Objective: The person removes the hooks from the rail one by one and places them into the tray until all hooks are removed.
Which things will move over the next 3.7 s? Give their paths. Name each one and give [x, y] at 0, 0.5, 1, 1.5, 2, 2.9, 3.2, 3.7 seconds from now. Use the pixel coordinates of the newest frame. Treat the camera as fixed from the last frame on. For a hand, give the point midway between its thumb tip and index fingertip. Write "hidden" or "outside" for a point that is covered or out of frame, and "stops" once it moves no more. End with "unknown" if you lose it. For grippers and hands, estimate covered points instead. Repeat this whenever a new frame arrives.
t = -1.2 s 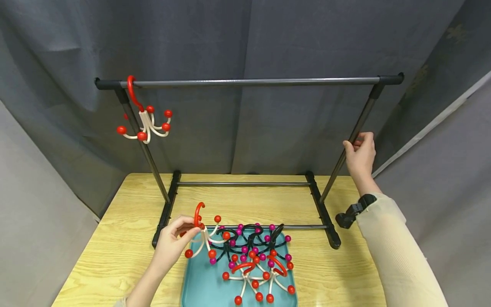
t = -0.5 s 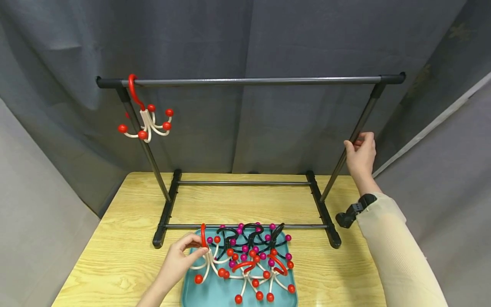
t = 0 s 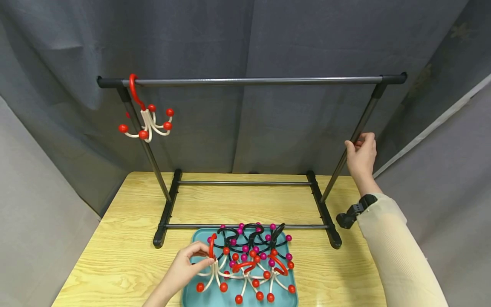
red and white multi-arm hook: [215, 266] [219, 275] [221, 276] [219, 279] stops
left hand: [222, 254] [228, 262] [229, 265] [223, 273] [224, 278] [210, 248] [200, 224] [187, 181]

